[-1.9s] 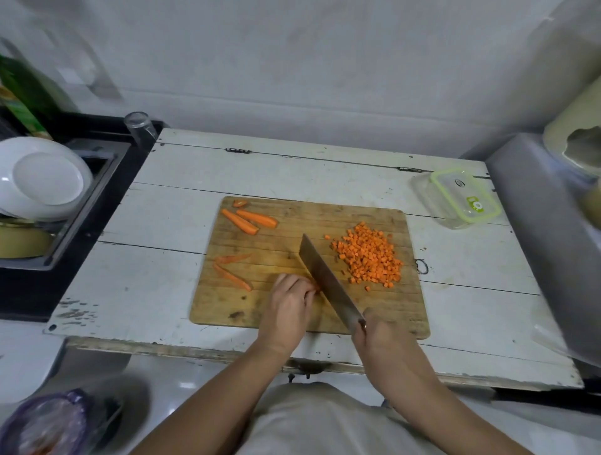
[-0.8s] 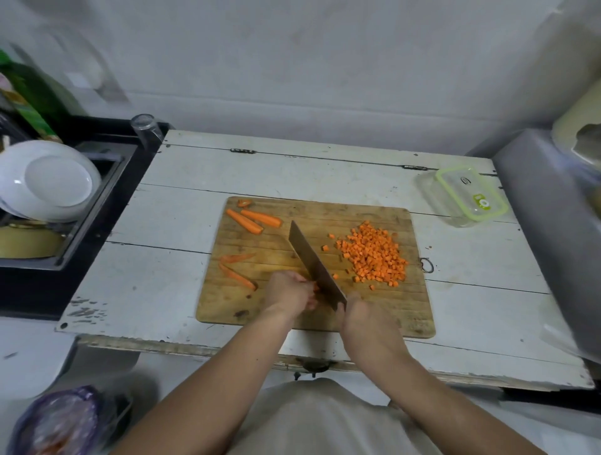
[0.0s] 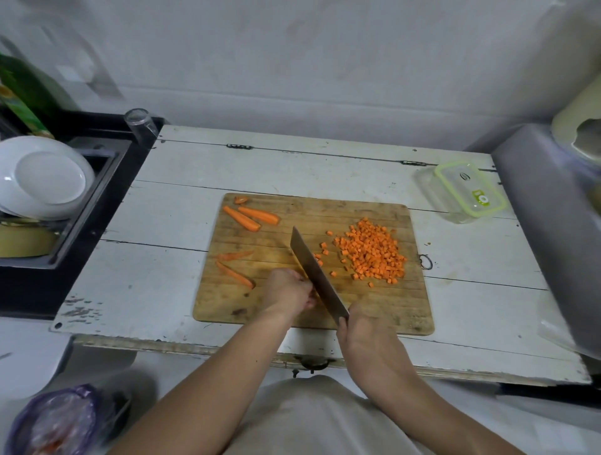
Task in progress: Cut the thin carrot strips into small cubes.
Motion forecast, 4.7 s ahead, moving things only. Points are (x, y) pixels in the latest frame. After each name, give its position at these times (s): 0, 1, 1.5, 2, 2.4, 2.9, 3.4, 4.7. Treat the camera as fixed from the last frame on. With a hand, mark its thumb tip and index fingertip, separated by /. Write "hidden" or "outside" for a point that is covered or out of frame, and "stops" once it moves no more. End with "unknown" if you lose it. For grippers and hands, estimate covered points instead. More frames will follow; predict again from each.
steel cleaver: (318, 275) (358, 246) (319, 271) (347, 250) (347, 257) (324, 265) (323, 266) (327, 261)
long carrot strip: (235, 274) (235, 274) (265, 282) (291, 281) (309, 278) (314, 287) (318, 291) hidden
pile of diced carrot: (371, 251) (384, 246) (374, 251) stops
left hand: (306, 282)/(308, 283) (233, 285)/(241, 255) (256, 279)/(260, 275) (271, 275)/(270, 289) (308, 282)/(312, 285) (305, 302)/(308, 283) (316, 303)/(313, 283) (314, 303)/(313, 291)
right hand: (341, 313)/(347, 321) (380, 277)/(381, 284) (343, 304)/(344, 311) (370, 287)/(370, 294) (364, 295)/(364, 306) (340, 303)/(347, 316) (341, 300)/(349, 310) (344, 298)/(349, 308)

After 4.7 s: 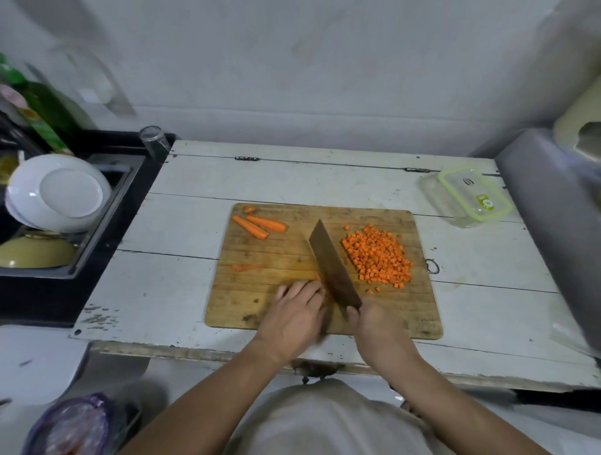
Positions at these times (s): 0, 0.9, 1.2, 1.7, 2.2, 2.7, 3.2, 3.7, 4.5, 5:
steel cleaver: (333, 265) (368, 268) (349, 269) (340, 259) (336, 260) (337, 266) (336, 272) (341, 284) (337, 263) (331, 267)
long carrot strip: hidden (329, 288) (334, 292) (335, 291) (332, 291) (330, 292) (328, 292) (324, 295) (323, 297) (318, 300)
left hand: (322, 308)/(321, 296) (327, 292)/(326, 277) (328, 293)/(334, 288) (326, 295)/(332, 289) (324, 296)/(329, 293) (323, 297)/(328, 293) (320, 297)/(326, 293) (319, 300)/(319, 297) (315, 300)/(320, 295) (311, 302)/(311, 296)
right hand: (351, 302)/(357, 311) (391, 309)/(389, 321) (370, 309)/(374, 318) (363, 295)/(367, 301) (360, 297)/(364, 304) (359, 302)/(364, 312) (360, 307)/(365, 317) (365, 320)/(371, 331) (361, 301)/(364, 304) (357, 304)/(360, 309)

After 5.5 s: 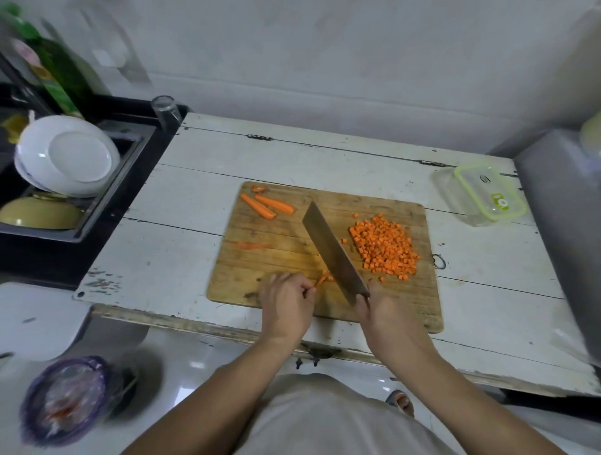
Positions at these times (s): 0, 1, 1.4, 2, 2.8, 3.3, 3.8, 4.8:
steel cleaver: (334, 252) (327, 261) (324, 265) (353, 254) (345, 257) (325, 263) (325, 269) (370, 270)
long carrot strip: (318, 282) (308, 289) (304, 291) hidden hidden hidden hidden hidden
thin carrot slice: (252, 246) (252, 246) (252, 246) (260, 248) (310, 276) (315, 283) (315, 287) hidden
left hand: (312, 288)/(313, 294) (308, 293)/(308, 290) (301, 292)/(306, 292) (246, 262)/(256, 250) (311, 280)/(309, 281) (310, 277)/(314, 283) (306, 277)/(313, 282) (340, 250)/(353, 251)
right hand: (359, 293)/(362, 297) (359, 302)/(365, 309) (352, 300)/(358, 308) (375, 288)/(378, 298) (366, 295)/(372, 306) (342, 301)/(350, 311) (344, 310)/(351, 321) (432, 317)/(425, 297)

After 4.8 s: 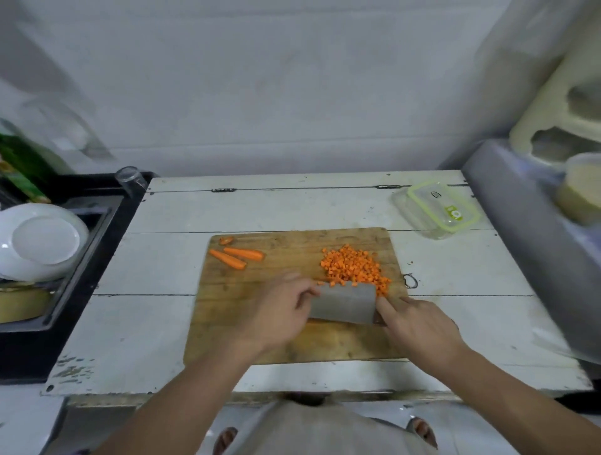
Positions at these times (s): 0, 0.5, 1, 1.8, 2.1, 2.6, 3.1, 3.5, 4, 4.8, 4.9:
steel cleaver: (343, 304) (353, 308) (375, 275) (310, 281) (343, 271) (344, 282) (339, 286) (321, 299) (308, 284) (301, 288) (302, 280)
thin carrot slice: hidden hidden (292, 321) (292, 321) (291, 320) (291, 320) (295, 308) (308, 311) (305, 311) (304, 316) (304, 316)
left hand: (306, 291)/(319, 291) (344, 283)/(367, 287) (296, 259)/(303, 257) (255, 314)/(258, 331) (288, 306)/(284, 300) (293, 320)/(285, 307) (293, 309)/(293, 305) (299, 320)/(301, 321) stops
right hand: (411, 341)/(398, 323) (416, 339)/(396, 321) (409, 322)/(412, 316) (331, 311)/(332, 322) (358, 302)/(365, 312) (361, 319)/(371, 333) (361, 322)/(372, 336) (351, 335)/(354, 347) (336, 316)/(339, 325) (328, 324)/(331, 330) (327, 313)/(330, 317)

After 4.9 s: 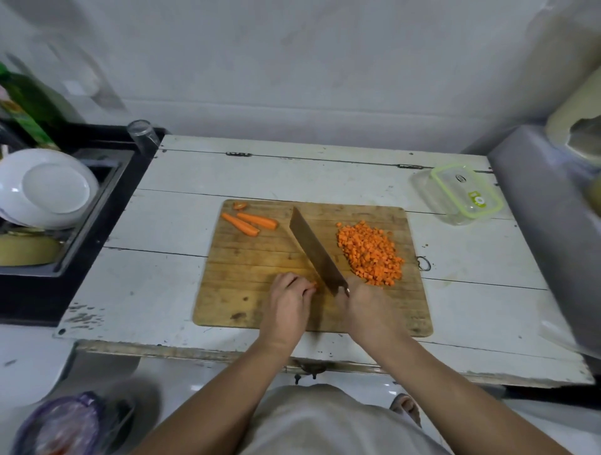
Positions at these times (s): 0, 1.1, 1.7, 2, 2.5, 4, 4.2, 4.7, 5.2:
steel cleaver: (317, 251) (322, 258) (325, 272) (319, 285) (317, 282) (344, 238) (349, 233) (344, 245) (315, 270)
thick tapered carrot piece: (241, 224) (241, 224) (241, 224) (241, 224) (241, 224) (247, 229) (248, 229) (302, 289) (304, 285)
left hand: (308, 291)/(311, 292) (304, 291)/(308, 288) (307, 291)/(305, 287) (302, 290)/(304, 288) (296, 294)/(298, 290) (230, 241)/(245, 227) (241, 231)/(248, 223) (303, 267)/(297, 287) (300, 300)/(303, 287)
right hand: (341, 285)/(343, 290) (347, 294)/(349, 299) (352, 311)/(354, 321) (346, 323)/(354, 339) (345, 320)/(352, 336) (363, 275)/(362, 283) (365, 272)/(364, 276) (364, 279)/(365, 287) (342, 306)/(350, 316)

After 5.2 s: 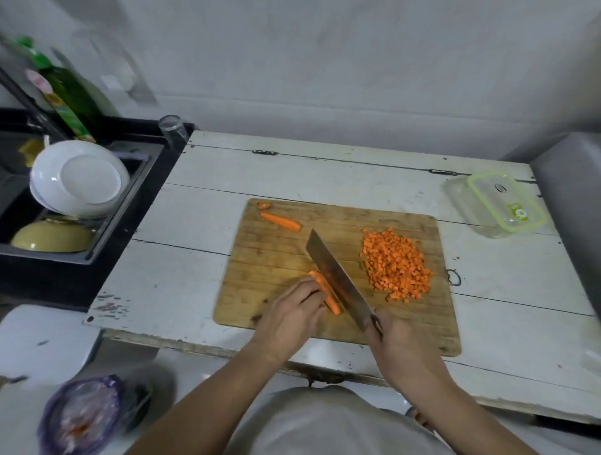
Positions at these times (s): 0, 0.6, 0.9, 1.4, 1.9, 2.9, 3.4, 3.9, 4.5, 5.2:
steel cleaver: (339, 279) (338, 290) (336, 289) (322, 258) (325, 284) (340, 293) (338, 295) (327, 283) (390, 251) (392, 265)
left hand: (320, 307)/(324, 294) (324, 304)/(326, 294) (324, 306)/(326, 298) (321, 306)/(324, 298) (324, 304)/(324, 295) (319, 318)/(321, 293) (318, 317)/(321, 295) (321, 314)/(325, 298) (305, 282)/(327, 257) (322, 289)/(319, 276)
right hand: (366, 318)/(374, 331) (367, 329)/(376, 346) (371, 330)/(374, 342) (348, 297)/(353, 305) (355, 322)/(363, 335) (370, 335)/(379, 350) (368, 339)/(380, 356) (361, 323)/(365, 335) (411, 299)/(409, 309) (410, 313)/(414, 325)

